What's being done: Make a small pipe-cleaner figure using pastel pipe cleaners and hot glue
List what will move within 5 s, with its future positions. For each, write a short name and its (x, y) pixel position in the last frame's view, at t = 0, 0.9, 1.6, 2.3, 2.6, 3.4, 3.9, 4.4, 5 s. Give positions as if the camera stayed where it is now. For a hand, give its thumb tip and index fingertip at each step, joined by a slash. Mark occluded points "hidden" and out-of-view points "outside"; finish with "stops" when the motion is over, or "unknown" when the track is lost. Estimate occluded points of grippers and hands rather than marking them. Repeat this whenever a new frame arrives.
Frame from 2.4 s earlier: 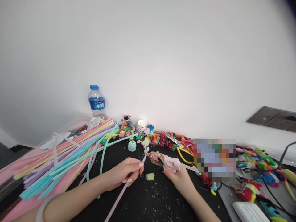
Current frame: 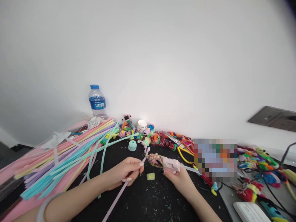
lilac pipe cleaner with coiled tip: (124, 186) (125, 185) (126, 195) (126, 190) (122, 189) (119, 193) (119, 194) (118, 194) (117, 191)
left hand: (145, 163)/(142, 173) (144, 162)/(142, 172) (148, 183)/(141, 199) (146, 177)/(141, 191) (145, 177)/(140, 191) (145, 182)/(139, 196) (145, 185)/(138, 198) (145, 184)/(138, 199) (145, 178)/(139, 191)
right hand: (162, 168)/(158, 163) (171, 168)/(166, 158) (161, 169)/(157, 171) (160, 172)/(156, 172) (159, 176)/(154, 173) (157, 174)/(154, 175) (157, 175)/(155, 177) (157, 175)/(155, 177) (159, 175)/(154, 170)

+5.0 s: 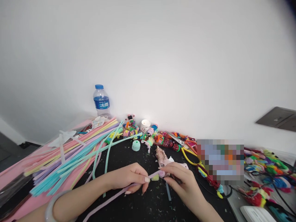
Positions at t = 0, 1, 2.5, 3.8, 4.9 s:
lilac pipe cleaner with coiled tip: (123, 191) (126, 192) (127, 197) (108, 196) (126, 205)
left hand: (150, 179)/(144, 192) (151, 182)/(145, 195) (153, 187)/(145, 203) (144, 198)/(134, 209) (148, 204)/(138, 218)
right hand: (165, 176)/(159, 171) (164, 177)/(164, 183) (161, 178)/(161, 186) (155, 199)/(147, 200) (150, 195)/(150, 196)

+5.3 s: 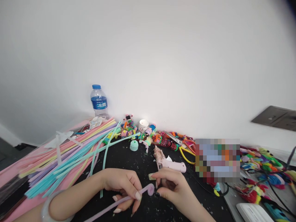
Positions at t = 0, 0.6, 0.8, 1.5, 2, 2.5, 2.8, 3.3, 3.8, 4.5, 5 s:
lilac pipe cleaner with coiled tip: (119, 202) (126, 188) (131, 190) (134, 198) (133, 193) (128, 195) (128, 195) (124, 189) (120, 189) (123, 185) (123, 185)
small yellow pipe-cleaner coil: (152, 176) (152, 176) (155, 176) (157, 176) (160, 173) (159, 173) (159, 174) (160, 168) (158, 170) (143, 158) (144, 158)
scissors with red and yellow handles: (182, 145) (182, 145) (182, 145) (182, 145) (182, 145) (182, 145) (182, 145) (182, 145) (182, 145) (182, 144) (189, 136)
left hand: (142, 197)/(134, 213) (145, 171)/(145, 186) (146, 172)/(148, 185) (149, 184)/(144, 202) (150, 177)/(150, 191) (150, 175)/(149, 187) (151, 177)/(148, 191) (145, 164)/(142, 176) (146, 170)/(143, 164) (147, 163)/(140, 159) (147, 164)/(144, 157)
right hand: (155, 188)/(153, 179) (158, 180)/(153, 172) (157, 177)/(153, 176) (158, 178)/(156, 177) (162, 173)/(156, 170) (160, 176)/(159, 167) (159, 177)/(159, 169) (163, 172)/(161, 164) (162, 173)/(157, 170) (193, 153)/(190, 143) (199, 144)/(197, 138)

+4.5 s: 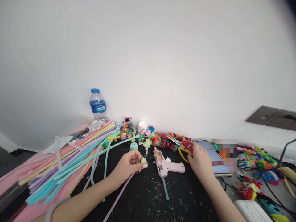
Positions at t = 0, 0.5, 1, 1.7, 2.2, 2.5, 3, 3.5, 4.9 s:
scissors with red and yellow handles: (180, 145) (187, 137) (170, 164) (161, 173) (161, 174) (161, 174) (162, 175) (164, 169) (165, 167)
left hand: (147, 165)/(140, 162) (147, 166)/(144, 159) (144, 161)/(138, 161) (146, 165)/(141, 163) (146, 167)/(141, 164) (146, 167)/(141, 164) (148, 167)/(136, 159) stops
right hand: (191, 154)/(188, 144) (196, 145)/(195, 139) (173, 172)/(173, 164) (165, 183)/(167, 178) (163, 185)/(167, 181) (164, 185)/(168, 182) (164, 185)/(169, 184) (168, 182)/(169, 174) (169, 180)/(170, 174)

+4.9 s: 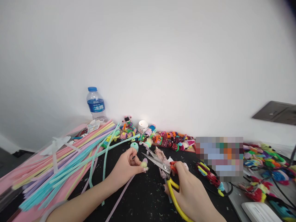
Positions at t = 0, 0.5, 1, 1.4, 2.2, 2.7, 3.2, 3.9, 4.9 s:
scissors with red and yellow handles: (167, 169) (163, 177) (163, 177) (167, 171) (163, 179) (163, 180) (169, 169) (163, 179) (164, 180)
right hand: (172, 182)/(173, 175) (167, 190)/(168, 182) (166, 191)/(168, 185) (170, 185)/(172, 178) (167, 193)/(170, 186) (167, 193)/(171, 187) (173, 181)/(173, 176) (170, 191)/(170, 185) (169, 190)/(172, 187)

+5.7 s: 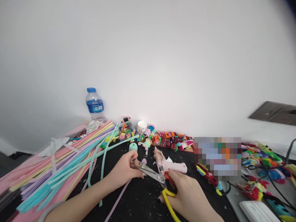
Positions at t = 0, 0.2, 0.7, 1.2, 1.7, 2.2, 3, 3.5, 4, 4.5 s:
lilac pipe cleaner with coiled tip: (123, 189) (123, 189) (123, 189) (123, 189) (123, 189) (123, 189) (132, 197) (144, 205) (163, 202) (154, 203)
small yellow pipe-cleaner coil: hidden hidden hidden (143, 166) (143, 161) (139, 155) (142, 162) (143, 164) (147, 170) (151, 193)
scissors with red and yellow handles: (161, 179) (161, 180) (162, 180) (170, 168) (186, 152) stops
left hand: (144, 173)/(134, 161) (145, 174)/(134, 161) (146, 176)/(135, 162) (146, 170)/(136, 160) (144, 160)/(146, 155) (141, 155)/(140, 154) (145, 162)/(143, 162) (145, 167)/(144, 164) (148, 176)/(148, 169) (152, 206)/(153, 192)
right hand: (163, 198)/(168, 185) (163, 198)/(168, 186) (164, 198)/(169, 187) (170, 180)/(173, 175) (189, 159)/(191, 152) (193, 155)/(191, 147) (156, 182)/(148, 172) (160, 185)/(150, 185) (163, 178)/(162, 168) (162, 177)/(161, 173)

